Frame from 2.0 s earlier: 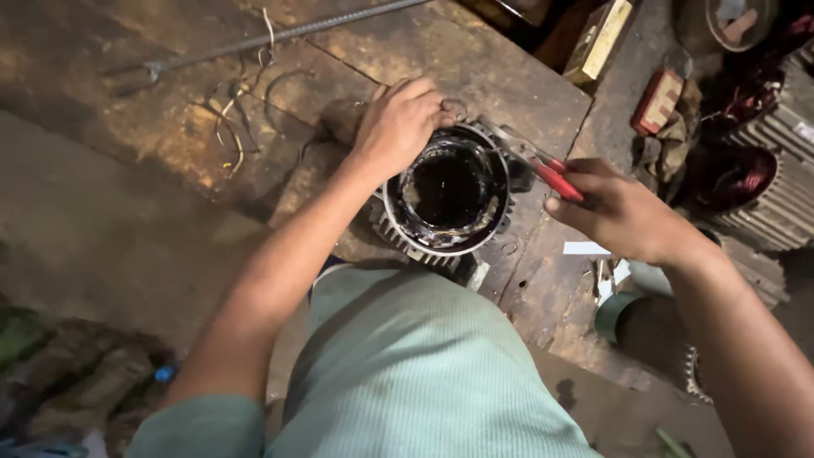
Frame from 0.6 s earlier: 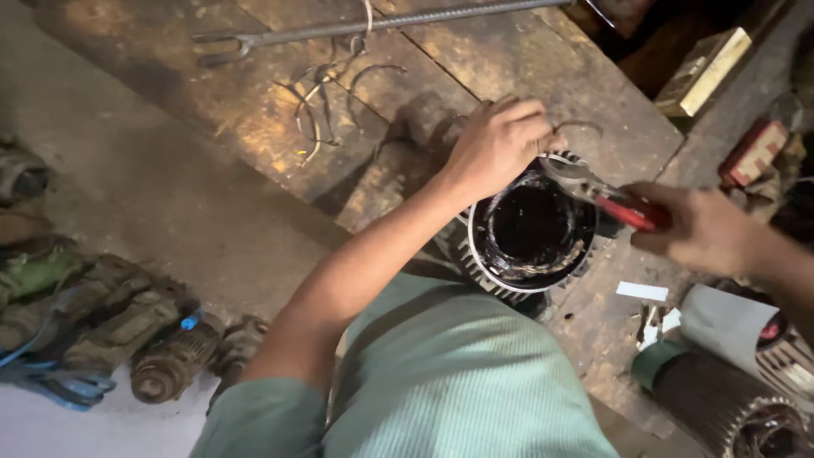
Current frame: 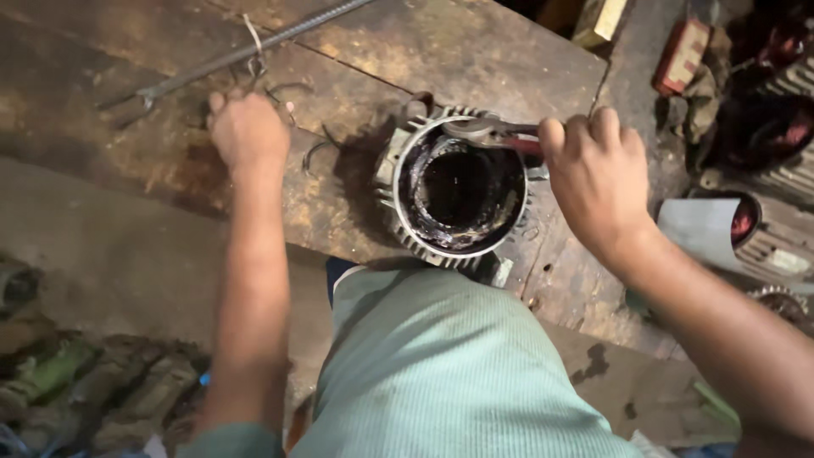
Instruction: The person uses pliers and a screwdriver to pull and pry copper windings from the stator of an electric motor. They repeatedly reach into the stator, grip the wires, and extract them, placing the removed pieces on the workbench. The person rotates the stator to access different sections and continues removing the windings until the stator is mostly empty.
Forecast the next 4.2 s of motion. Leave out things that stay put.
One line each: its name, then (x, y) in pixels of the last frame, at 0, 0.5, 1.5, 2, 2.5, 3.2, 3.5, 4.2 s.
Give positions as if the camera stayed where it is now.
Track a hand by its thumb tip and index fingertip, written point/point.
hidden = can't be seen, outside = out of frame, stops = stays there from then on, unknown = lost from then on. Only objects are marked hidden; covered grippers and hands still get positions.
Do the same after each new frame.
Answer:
red-handled cutting pliers: (499, 134) (625, 174) (562, 262) (606, 145) (602, 159) (547, 324) (536, 301) (507, 268)
finned motor stator with burnt black windings: (458, 188) (458, 188) (458, 188) (458, 185) (467, 201) (473, 213) (472, 211) (464, 210)
short yellowish wire piece: (328, 86) (255, 111) stops
left hand: (285, 104)/(260, 109) (364, 139)/(360, 122) (483, 235)/(473, 208) (494, 253)/(476, 226) (471, 266)/(473, 247) (481, 262)/(476, 252) (482, 260)/(472, 251) (480, 263)/(463, 259)
right hand: (563, 148)/(563, 139) (628, 243)/(617, 206) (555, 289)/(563, 284) (585, 179)/(586, 155) (571, 193)/(579, 178) (574, 382)/(580, 350) (586, 346)/(575, 311) (549, 285)/(545, 265)

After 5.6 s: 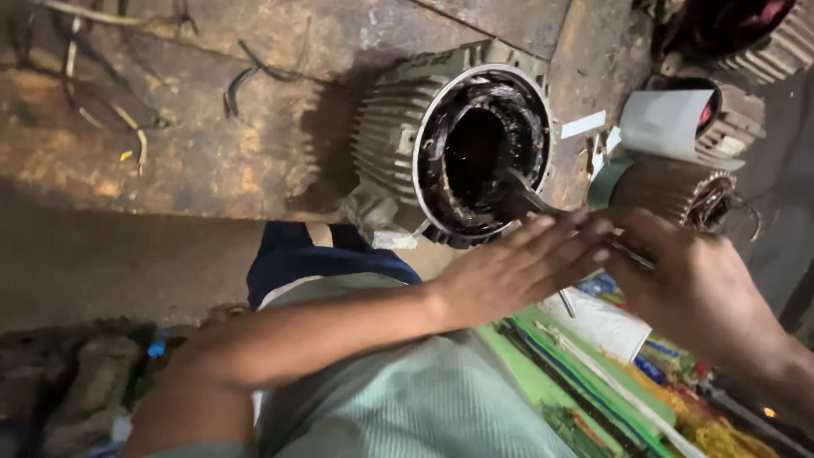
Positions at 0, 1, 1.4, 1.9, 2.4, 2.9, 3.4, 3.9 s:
red-handled cutting pliers: (534, 206) (536, 206) (541, 207) (538, 207) (546, 197) (540, 213) (620, 259) (536, 263)
finned motor stator with burnt black windings: (460, 150) (460, 150) (460, 150) (460, 150) (460, 150) (468, 138) (468, 137) (475, 141)
left hand: (558, 277)/(602, 247) (594, 281)/(611, 246) (596, 269)/(608, 261) (601, 259)/(612, 252) (589, 266)/(591, 267) (527, 234)/(492, 161) (517, 221)/(492, 173) (526, 230)/(507, 206)
right hand: (605, 255)/(603, 226) (602, 302)/(621, 304) (585, 311)/(588, 309) (570, 298)/(565, 307) (544, 291)/(542, 283) (563, 258)/(587, 233) (643, 302)/(673, 311) (548, 303)/(555, 313)

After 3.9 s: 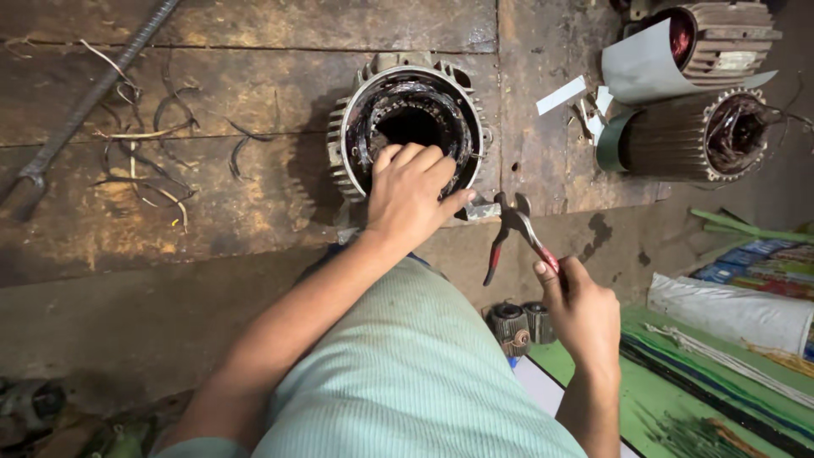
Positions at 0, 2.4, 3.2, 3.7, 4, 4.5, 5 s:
red-handled cutting pliers: (519, 232) (553, 209) (453, 143) (443, 122) (448, 127) (470, 127) (476, 125)
finned motor stator with burnt black windings: (410, 135) (360, 92) (360, 123) (352, 124) (350, 122) (362, 116) (362, 119)
left hand: (471, 197)/(447, 180) (323, 4)/(288, 11) (341, 81)/(272, 59) (335, 88)/(275, 56) (335, 86)/(285, 53) (353, 72)/(311, 29) (366, 69)/(342, 34)
right hand: (538, 266)/(556, 277) (593, 236)/(599, 215) (508, 136)/(490, 110) (499, 85)/(456, 84) (490, 128)/(477, 103) (517, 120)/(511, 103) (521, 119)/(520, 96)

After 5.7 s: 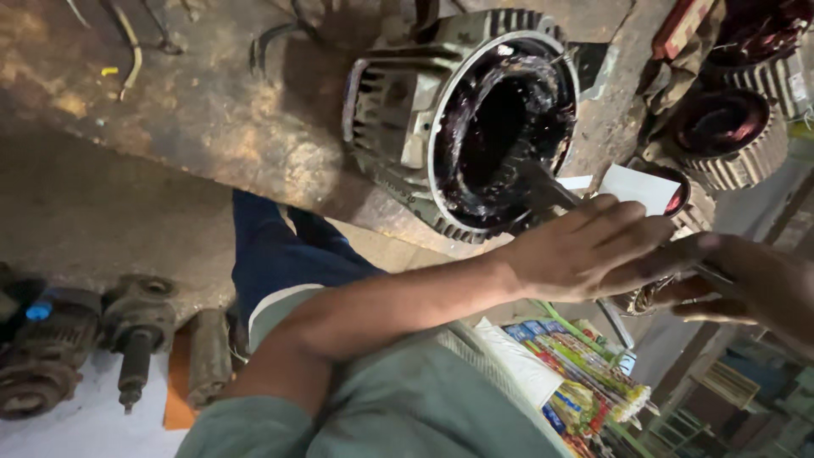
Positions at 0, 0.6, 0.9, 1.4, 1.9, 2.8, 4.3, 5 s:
red-handled cutting pliers: (562, 198) (568, 198) (565, 205) (560, 209) (558, 215) (539, 194) (534, 280) (568, 279)
left hand: (639, 271)/(678, 255) (644, 258)/(667, 232) (648, 270)/(668, 264) (646, 288)/(679, 264) (655, 297)/(681, 260) (547, 250)/(602, 240) (504, 227)/(497, 173) (491, 242)/(493, 196)
right hand: (679, 253)/(659, 268) (679, 273)/(664, 269) (658, 314)/(649, 295) (640, 313)/(622, 305) (614, 301)/(603, 310) (573, 286)/(594, 273) (551, 324)/(564, 308) (634, 313)/(617, 272)

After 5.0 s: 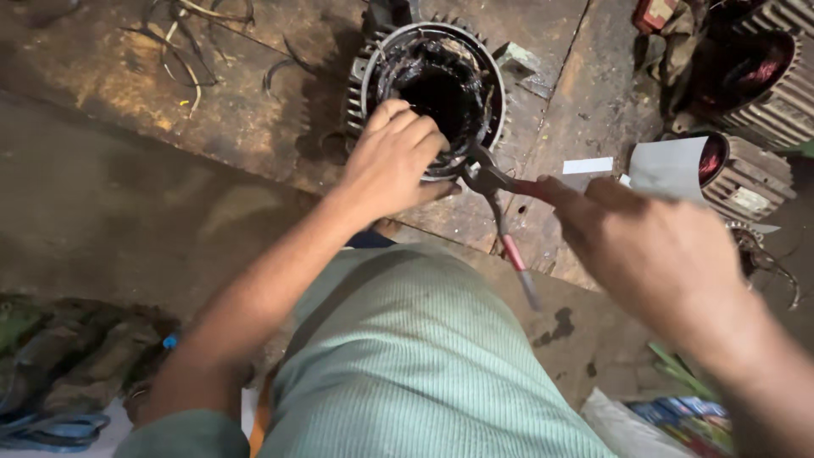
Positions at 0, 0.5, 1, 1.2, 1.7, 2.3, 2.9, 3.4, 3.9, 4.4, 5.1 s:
red-handled cutting pliers: (501, 191) (482, 151) (472, 149) (469, 147) (486, 165) (484, 160) (483, 159) (488, 166) (492, 175) (504, 176) (514, 178)
left hand: (452, 190)/(442, 145) (455, 200)/(438, 158) (458, 201)/(438, 158) (455, 197)/(440, 153) (437, 173)/(441, 153) (459, 190)/(443, 149) (499, 244)/(517, 227) (550, 269)/(556, 255) (555, 266)/(544, 259) (567, 229)/(592, 186) (583, 231)/(599, 188)
right hand: (571, 210)/(553, 179) (521, 113)/(524, 97) (523, 165)/(520, 130) (530, 143)/(509, 111) (559, 175)/(543, 148) (550, 162)/(540, 143) (531, 159)/(520, 131) (542, 176)/(533, 145) (528, 192)/(545, 202) (595, 207)/(606, 219) (594, 263)/(608, 261)

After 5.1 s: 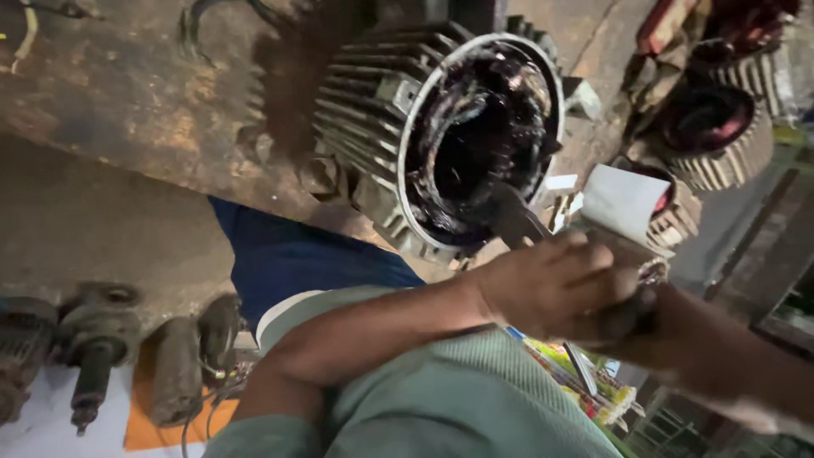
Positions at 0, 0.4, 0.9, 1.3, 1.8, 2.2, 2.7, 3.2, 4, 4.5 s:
red-handled cutting pliers: (524, 226) (530, 218) (533, 221) (531, 217) (486, 237) (489, 259) (504, 258) (526, 305) (535, 318) (532, 299)
finned motor stator with burnt black windings: (455, 137) (455, 137) (455, 137) (455, 137) (455, 137) (455, 137) (440, 116) (472, 168) (468, 171) (470, 178)
left hand: (610, 327)/(651, 301) (603, 311)/(643, 280) (615, 316)/(642, 299) (597, 298)/(618, 283) (481, 287)/(533, 284) (391, 258)/(450, 172) (419, 242)/(420, 189) (463, 289)/(458, 228) (451, 292)/(461, 234) (458, 297)/(469, 231)
right hand: (596, 341)/(600, 331) (600, 325)/(608, 337) (566, 336)/(580, 345) (554, 328)/(548, 328) (460, 282)/(456, 257) (477, 297)/(465, 272) (490, 300)/(500, 279) (537, 349)/(557, 327) (599, 353)/(563, 298) (601, 337)/(569, 287)

